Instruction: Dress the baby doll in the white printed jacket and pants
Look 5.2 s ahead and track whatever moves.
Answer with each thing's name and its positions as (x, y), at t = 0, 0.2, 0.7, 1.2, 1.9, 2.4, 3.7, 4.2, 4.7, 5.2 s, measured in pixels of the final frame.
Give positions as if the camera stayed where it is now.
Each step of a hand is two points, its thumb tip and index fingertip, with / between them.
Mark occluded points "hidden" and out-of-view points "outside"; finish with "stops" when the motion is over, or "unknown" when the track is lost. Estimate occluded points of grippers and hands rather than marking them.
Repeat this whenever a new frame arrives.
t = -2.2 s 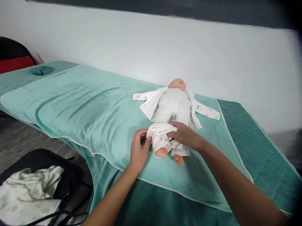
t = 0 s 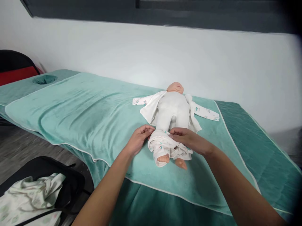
white printed baby pants: (167, 146) (167, 147) (168, 152) (168, 150) (171, 134) (168, 135) (170, 130) stops
left hand: (154, 130)/(155, 131) (155, 132)/(155, 132) (157, 140)/(156, 138) (157, 139)/(155, 139) (157, 107)/(157, 109) (159, 107)/(160, 106) (166, 108)/(167, 107) (157, 103)/(156, 101) (157, 104)/(158, 105) (162, 103)/(162, 97)
right hand: (169, 135)/(172, 141) (169, 132)/(174, 142) (168, 143)/(173, 144) (170, 137)/(175, 140) (186, 116)/(187, 119) (185, 124)/(186, 121) (181, 107)/(182, 106) (180, 109)/(182, 112) (184, 112)/(191, 118) (186, 107)/(187, 114)

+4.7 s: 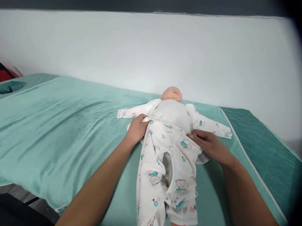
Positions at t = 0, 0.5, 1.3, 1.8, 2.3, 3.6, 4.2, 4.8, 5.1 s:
left hand: (150, 121)/(150, 122) (155, 123)/(155, 112) (154, 131)/(153, 126) (152, 138)/(153, 129) (152, 141)/(154, 129) (155, 130)/(155, 124) (161, 128)/(161, 121) (162, 127)/(164, 122) (162, 128)/(165, 121)
right hand: (188, 136)/(197, 144) (189, 128)/(192, 136) (188, 147)/(188, 143) (189, 147)/(188, 143) (188, 146)/(185, 141) (187, 141)/(180, 134) (186, 133)/(182, 124) (185, 141)/(180, 125) (184, 136)/(181, 128)

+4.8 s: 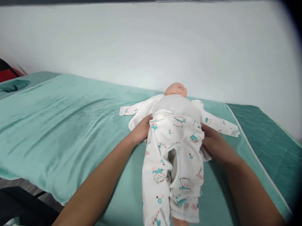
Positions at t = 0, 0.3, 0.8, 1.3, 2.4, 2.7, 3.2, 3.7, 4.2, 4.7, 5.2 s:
white printed baby pants: (174, 162) (174, 162) (175, 163) (175, 163) (173, 165) (172, 165) (173, 156) (173, 152) (173, 154) (175, 155) (176, 153)
left hand: (165, 124)/(167, 119) (165, 125)/(168, 117) (164, 121)/(167, 117) (159, 124)/(165, 122) (163, 122)/(165, 116) (165, 122)/(166, 121) (164, 104)/(161, 107) (154, 102)/(153, 106) (153, 113)/(154, 114) (154, 116)/(157, 119) (160, 119)/(164, 117)
right hand: (189, 138)/(184, 122) (188, 133)/(184, 125) (187, 129)/(185, 119) (186, 131)/(184, 122) (196, 125)/(198, 124) (188, 131)/(192, 128) (183, 108)/(187, 111) (188, 108)/(190, 111) (191, 122)/(192, 121) (193, 122)/(192, 120) (189, 121)/(186, 116)

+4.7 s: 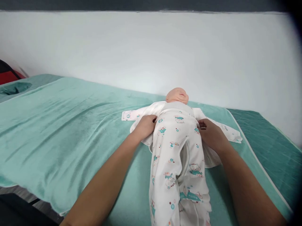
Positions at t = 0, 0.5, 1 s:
left hand: (157, 122)/(160, 125) (163, 125)/(167, 123) (161, 127)/(167, 119)
right hand: (196, 128)/(195, 126) (193, 128)/(189, 122) (194, 126)/(189, 121)

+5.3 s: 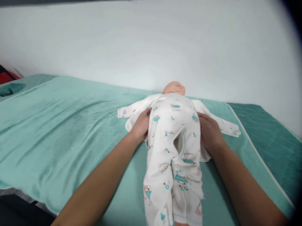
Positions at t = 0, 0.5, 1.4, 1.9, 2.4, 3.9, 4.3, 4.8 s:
white printed baby pants: (174, 154) (174, 153) (173, 152) (170, 152) (170, 152) (173, 143) (173, 145) (173, 150)
left hand: (161, 116)/(162, 110) (152, 111)/(150, 104) (156, 104)/(163, 101) (174, 105)/(170, 102) (173, 102)/(172, 105) (165, 95)/(162, 97) (162, 98)/(165, 99) (148, 130)/(151, 122)

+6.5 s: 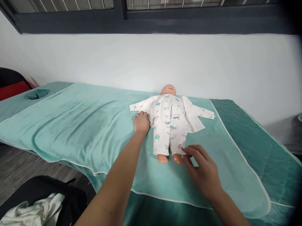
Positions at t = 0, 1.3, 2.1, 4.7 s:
left hand: (146, 118)/(148, 116) (146, 119)/(148, 117) (146, 118)/(148, 115) (161, 127)/(161, 127)
right hand: (185, 154)/(182, 150) (189, 164)/(186, 161) (187, 138)/(184, 128) unknown

